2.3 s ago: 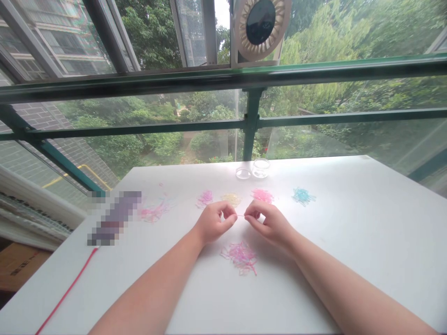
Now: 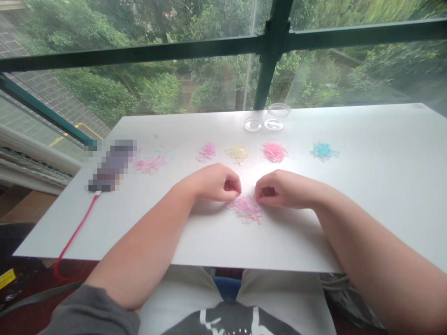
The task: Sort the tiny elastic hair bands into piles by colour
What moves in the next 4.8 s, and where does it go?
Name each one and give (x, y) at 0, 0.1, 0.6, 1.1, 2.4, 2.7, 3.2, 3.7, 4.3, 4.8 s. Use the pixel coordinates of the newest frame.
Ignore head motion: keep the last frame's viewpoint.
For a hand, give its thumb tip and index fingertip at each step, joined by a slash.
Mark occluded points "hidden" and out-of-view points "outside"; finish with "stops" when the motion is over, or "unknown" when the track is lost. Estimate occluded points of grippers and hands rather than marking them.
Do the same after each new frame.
purple elastic hair band: hidden hidden (260, 194) (253, 177) (246, 178) (244, 176) (203, 154) (204, 154) (201, 155) hidden
left hand: (232, 195)/(240, 198) (233, 196)/(241, 199) (233, 195)/(242, 198) (247, 182)/(249, 178) (239, 179)/(240, 181) (238, 178)/(239, 180) (199, 155)/(201, 155) (201, 154)/(205, 153) (196, 155)/(204, 153) (200, 157)/(203, 146)
right hand: (265, 200)/(261, 205) (266, 200)/(258, 204) (268, 194)/(269, 198) (257, 177)/(259, 181) (255, 176)/(255, 179) (255, 174)/(254, 178) (256, 172)/(257, 175) stops

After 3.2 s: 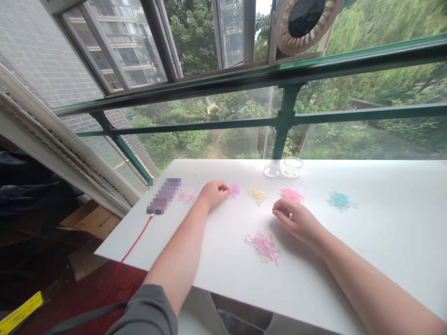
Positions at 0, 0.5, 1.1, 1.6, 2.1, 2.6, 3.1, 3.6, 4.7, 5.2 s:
left hand: (227, 192)/(228, 192) (228, 192)/(231, 190) (224, 192)/(230, 191) (227, 194)/(230, 185) (240, 191)/(243, 190) (260, 228)/(266, 232) (259, 230)/(264, 234) (268, 235)/(265, 236) (263, 226)/(261, 227) (256, 228)/(256, 228)
right hand: (276, 214)/(276, 216) (276, 215)/(276, 217) (276, 214)/(277, 216) (277, 213)/(277, 215) (283, 228)/(276, 228) (280, 237)/(274, 238) (280, 237)/(273, 240) (278, 230)/(274, 233) (277, 227)/(271, 225) (272, 234)/(264, 234)

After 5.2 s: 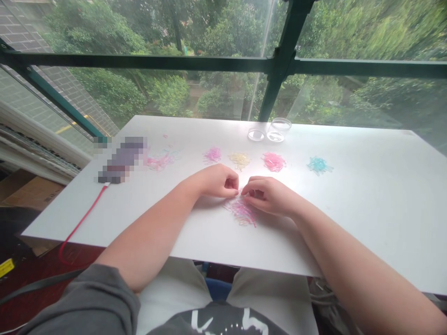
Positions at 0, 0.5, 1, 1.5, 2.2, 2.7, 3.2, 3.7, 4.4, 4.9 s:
teal elastic hair band: hidden (242, 195) (247, 191) (245, 184) (244, 182) (255, 173) (252, 185) (254, 180) (241, 171) (299, 157)
left hand: (234, 194)/(234, 194) (237, 192)/(241, 195) (243, 195)/(243, 194) (241, 184)/(241, 186) (239, 181)/(238, 184) (237, 176)/(237, 179) (250, 188)/(250, 187) (250, 183)/(249, 182) (240, 171)/(240, 173) (241, 178)/(241, 179)
right hand: (251, 199)/(242, 199) (251, 197)/(246, 199) (251, 192)/(250, 195) (250, 185)/(250, 187) (250, 183)/(251, 185) (261, 175)/(263, 180) (253, 185)/(255, 188) (258, 182)/(261, 180) (248, 172)/(245, 166) (304, 158)/(298, 159)

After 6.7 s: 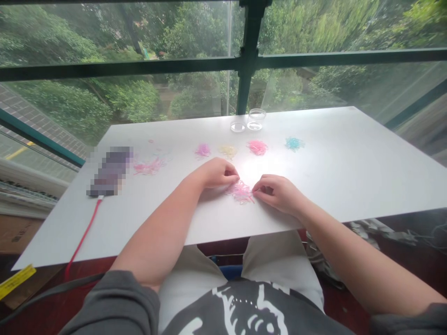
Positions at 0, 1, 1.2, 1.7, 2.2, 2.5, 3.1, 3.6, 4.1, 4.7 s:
purple elastic hair band: hidden (251, 177) (242, 167) (238, 159) (238, 159) (238, 159) (238, 159) (236, 160) (227, 160) (200, 155)
left hand: (236, 180)/(237, 182) (242, 182)/(246, 177) (240, 171)/(242, 168) (237, 160)/(237, 160) (234, 161)/(234, 161) (233, 161)/(233, 164) (231, 161)/(231, 163) (231, 163)/(230, 165) (222, 159)/(222, 160) (197, 157)/(199, 156)
right hand: (258, 194)/(254, 195) (254, 176)/(255, 181) (242, 166)/(246, 172) (239, 162)/(240, 161) (243, 159)/(243, 160) (243, 159)/(243, 162) (244, 157)/(244, 160) (240, 160)/(240, 162) (243, 159)/(242, 160) (244, 160)/(244, 162)

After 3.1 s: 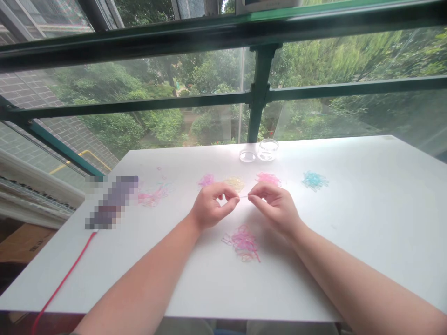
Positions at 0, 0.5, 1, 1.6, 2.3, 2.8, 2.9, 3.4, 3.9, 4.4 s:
purple elastic hair band: (244, 197) (242, 199) (232, 196) (205, 185) hidden hidden hidden hidden hidden hidden
left hand: (236, 200)/(237, 202) (236, 201)/(236, 203) (226, 194)/(227, 196) (202, 187)/(205, 186) (199, 180)/(204, 179) (229, 202)/(228, 204) (231, 209)/(231, 211) (225, 238)/(230, 235) (230, 229)/(234, 230) (229, 223)/(243, 217)
right hand: (251, 197)/(252, 199) (247, 200)/(247, 201) (251, 197)/(250, 198) (252, 198)/(252, 200) (250, 201)/(250, 205) (254, 219)/(248, 222) (257, 222)/(249, 225) (253, 227)/(248, 230) (251, 220)/(250, 223) (252, 216)/(252, 220)

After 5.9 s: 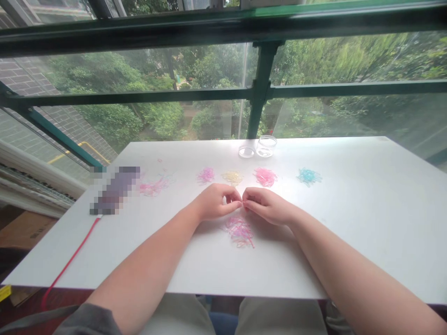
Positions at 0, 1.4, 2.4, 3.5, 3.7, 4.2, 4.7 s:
pink elastic hair band: (242, 203) (242, 195) (242, 193) (259, 178) (268, 175) hidden hidden
left hand: (239, 205)/(240, 206) (240, 199)/(239, 199) (238, 194)/(237, 196) (235, 194)/(235, 196) (234, 194)/(235, 196) (232, 193)/(233, 195) (228, 207)/(231, 208)
right hand: (248, 206)/(249, 209) (247, 199)/(248, 200) (244, 194)/(244, 190) (261, 180)/(258, 181) (272, 174)/(268, 174) (284, 175)/(275, 171) (257, 205)/(253, 207)

